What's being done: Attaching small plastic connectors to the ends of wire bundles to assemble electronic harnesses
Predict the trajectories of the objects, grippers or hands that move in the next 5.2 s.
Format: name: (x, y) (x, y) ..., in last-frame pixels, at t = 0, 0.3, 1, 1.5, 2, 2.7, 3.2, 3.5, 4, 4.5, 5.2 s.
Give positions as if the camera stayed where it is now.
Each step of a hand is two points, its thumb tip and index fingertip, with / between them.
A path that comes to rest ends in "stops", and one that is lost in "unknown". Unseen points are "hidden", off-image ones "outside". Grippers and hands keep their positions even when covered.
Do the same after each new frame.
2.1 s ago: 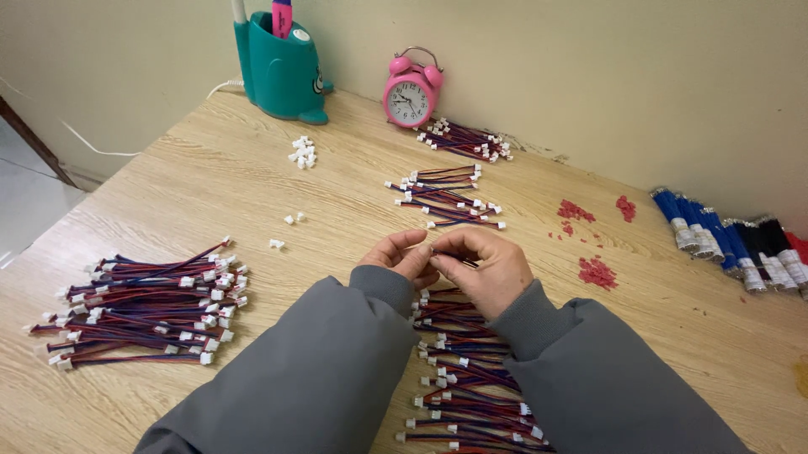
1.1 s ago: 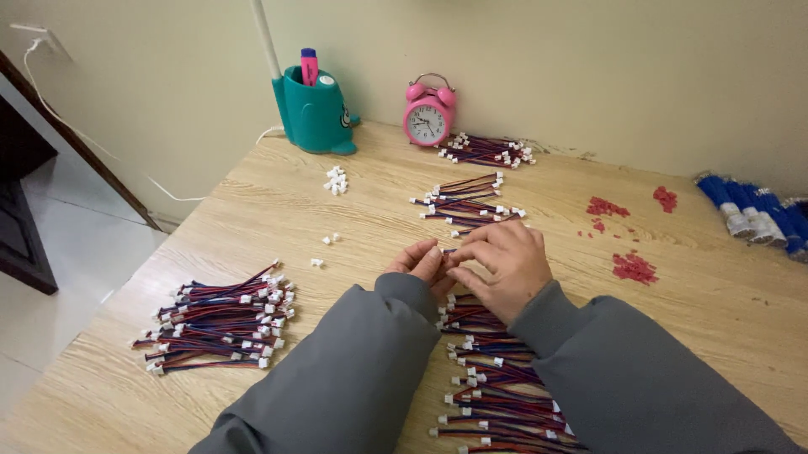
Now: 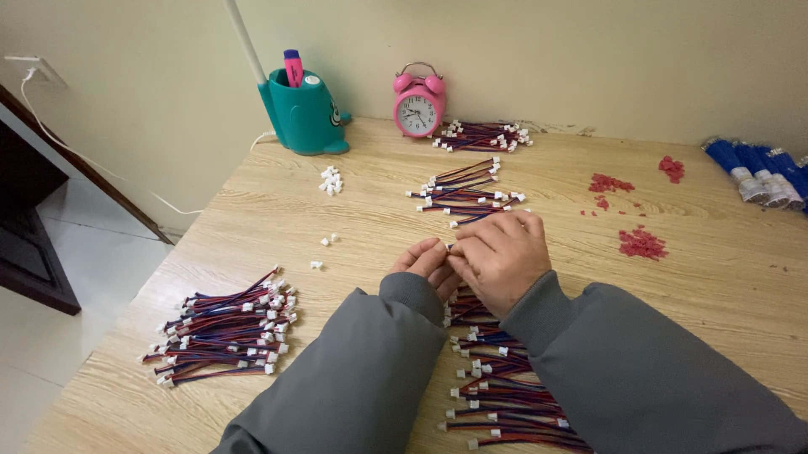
red and blue wire with white connectors: (462, 250) (459, 242) (473, 212) (477, 212) (463, 189) (471, 202) (489, 229) (475, 250) (484, 252) (485, 257) (489, 257)
left hand: (443, 245)/(437, 243) (437, 244)/(434, 242) (440, 247)/(438, 238) (441, 246)/(438, 237) (427, 239)/(424, 227) (437, 243)/(437, 232) (439, 247)/(443, 238) (440, 247)/(444, 238) (441, 246)/(437, 233) (450, 253)/(440, 237) (447, 253)/(438, 238)
right hand: (451, 253)/(458, 250) (445, 251)/(453, 251) (441, 252)/(450, 253) (437, 256)/(451, 257) (435, 264)/(445, 258) (449, 265)/(452, 267) (460, 243)/(453, 237) (459, 253)/(453, 240) (462, 247)/(454, 240) (458, 252)/(458, 249) (454, 252)/(453, 252)

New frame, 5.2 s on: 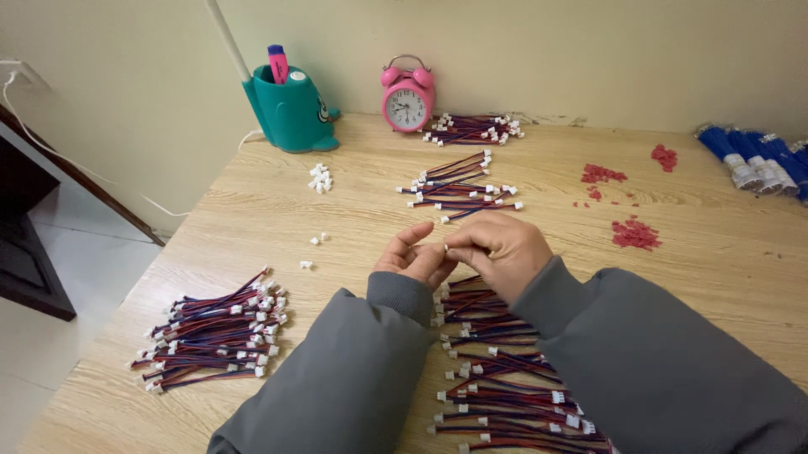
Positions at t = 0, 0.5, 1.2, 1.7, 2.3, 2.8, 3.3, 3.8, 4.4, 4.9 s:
red and blue wire with white connectors: (480, 251) (485, 249) (482, 270) stops
red and blue wire with white connectors: (480, 208) (480, 208) (475, 210) (464, 235) (473, 229) (486, 252) (476, 241) (456, 235) (470, 236) (476, 243)
left hand: (439, 248)/(429, 233) (445, 249)/(432, 228) (430, 271)/(433, 235) (436, 251)/(425, 226) (433, 254)/(436, 248) (439, 255)/(441, 249) (435, 246)/(434, 239) (428, 239)/(430, 229) (430, 239)/(433, 234) (436, 242)/(432, 237)
right hand: (443, 247)/(442, 246) (463, 253)/(455, 245) (472, 218)/(470, 205) (455, 232)/(465, 227) (486, 236)/(482, 233) (588, 203)/(590, 201) (573, 189)/(576, 193) (467, 228)/(466, 212) (444, 241)/(445, 231) (444, 247)/(446, 241)

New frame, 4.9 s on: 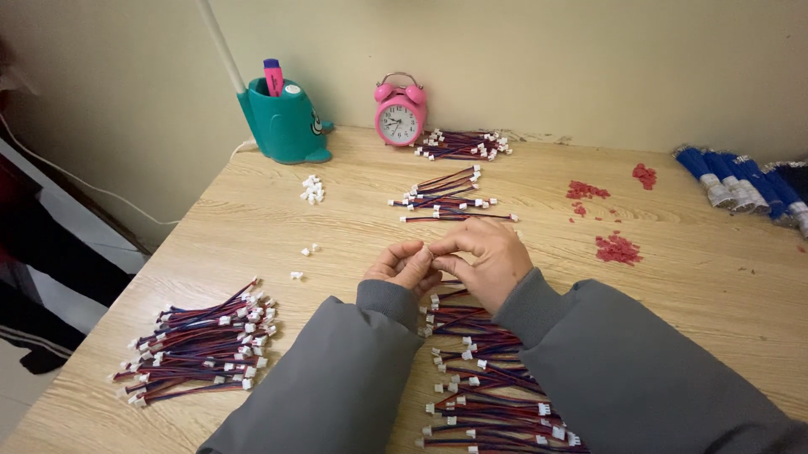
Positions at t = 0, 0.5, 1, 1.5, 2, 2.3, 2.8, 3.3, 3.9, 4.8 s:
red and blue wire with white connectors: (462, 256) (467, 254) (468, 256) (469, 258) (470, 278) stops
red and blue wire with white connectors: hidden hidden hidden hidden (451, 218) (438, 221) (446, 254) (468, 256) stops
right hand: (431, 259)/(433, 254) (434, 258)/(436, 251) (439, 255)/(433, 248) (442, 264)/(437, 255) (457, 227)/(462, 218) (466, 213)/(470, 209) (448, 259)/(457, 256) (554, 213)/(554, 210) (572, 214)/(571, 212) (580, 210)/(578, 211)

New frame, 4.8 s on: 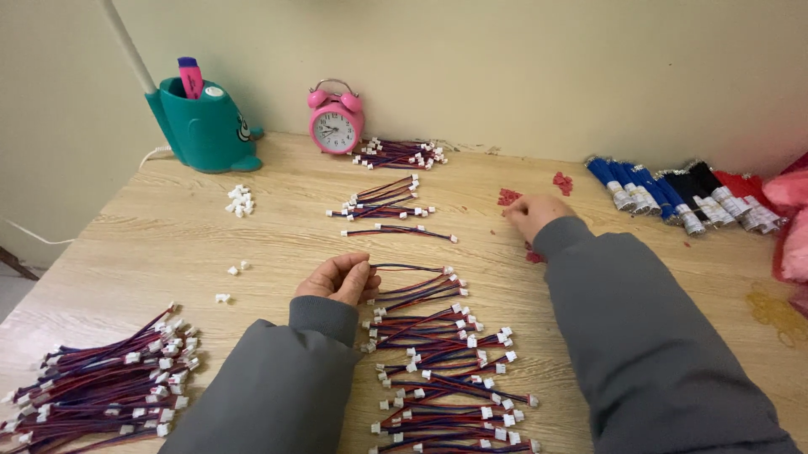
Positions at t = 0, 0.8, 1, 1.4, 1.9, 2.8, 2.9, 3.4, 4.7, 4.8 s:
red and blue wire with white connectors: (409, 266) (409, 266) (410, 267) (410, 267) (400, 266) (391, 265) (391, 266) (403, 262) stops
right hand: (511, 216)/(509, 216) (492, 226)/(495, 228) (493, 221)/(496, 219) (482, 224)/(487, 228) (396, 246)/(388, 237) (372, 260)/(359, 250) (372, 263)/(359, 254) (372, 266)/(372, 264) (386, 267)/(375, 256) (385, 269)/(374, 257)

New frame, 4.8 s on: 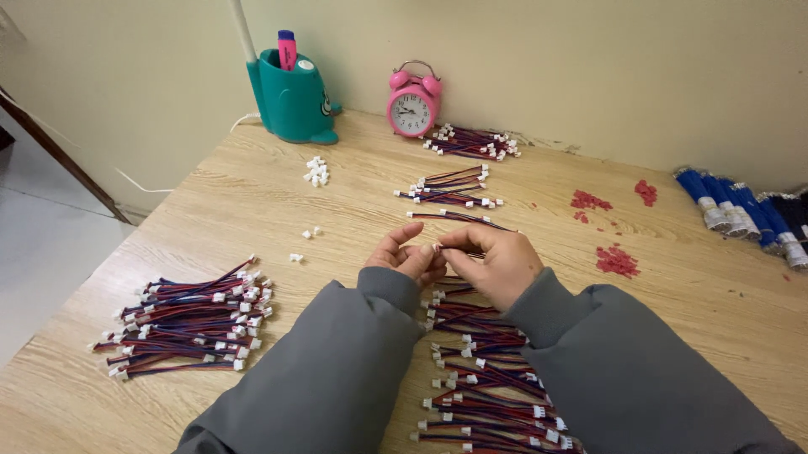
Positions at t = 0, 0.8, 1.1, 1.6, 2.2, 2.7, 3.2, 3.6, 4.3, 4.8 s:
red and blue wire with white connectors: (472, 253) (476, 253) (475, 255) (478, 257) (471, 273) stops
red and blue wire with white connectors: hidden hidden hidden hidden hidden (468, 215) (465, 260) (476, 267) stops
left hand: (429, 249)/(422, 230) (430, 248)/(424, 228) (430, 249)/(423, 229) (436, 253)/(427, 228) (435, 260)/(432, 231) (427, 254)/(428, 238) (434, 249)/(432, 244) (444, 258)/(441, 251) (433, 247)/(434, 244) (434, 243)/(434, 240)
right hand: (452, 254)/(442, 241) (446, 252)/(441, 245) (441, 253)/(440, 249) (450, 259)/(444, 252) (459, 247)/(458, 241) (468, 220)/(475, 217) (476, 243)/(478, 249) (573, 216)/(564, 209) (540, 194)/(547, 198) (505, 216)/(507, 198)

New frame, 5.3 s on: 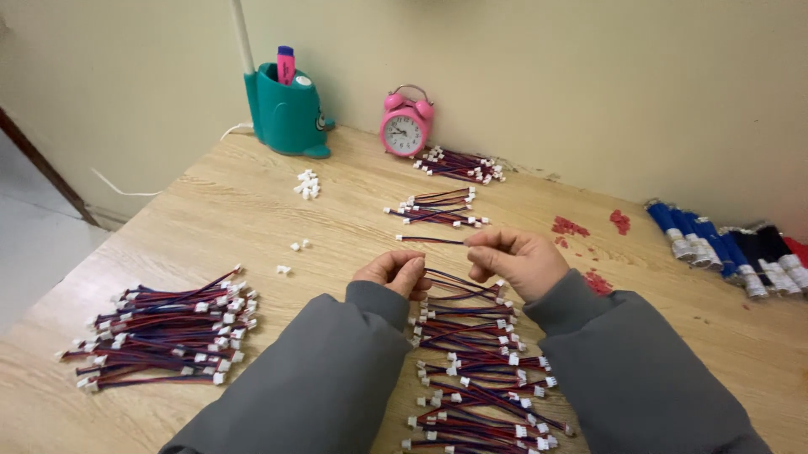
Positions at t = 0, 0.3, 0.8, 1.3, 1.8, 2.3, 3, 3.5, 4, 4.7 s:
red and blue wire with white connectors: (457, 280) (454, 283) (442, 265) (462, 272) (463, 275) (462, 274) (462, 276) (462, 275) (452, 284) hidden
red and blue wire with white connectors: (434, 240) (434, 240) (434, 240) (434, 240) (434, 240) (434, 240) (434, 240) (434, 240) (437, 246) (454, 281)
left hand: (419, 260)/(420, 257) (413, 257)/(420, 252) (415, 258)/(421, 254) (422, 264)/(420, 259) (422, 265)/(416, 255) (422, 266)/(417, 255) (417, 267)/(413, 252) (427, 271)/(420, 252) (413, 270)/(404, 248) (415, 267)/(416, 262)
right hand: (472, 254)/(470, 241) (471, 246)/(466, 234) (439, 273)/(441, 260) (432, 268)/(432, 260) (434, 267)/(434, 261) (431, 267)/(435, 259) (438, 268)/(433, 260) (436, 278)/(434, 271) (449, 247)/(459, 246) (573, 258)/(560, 244)

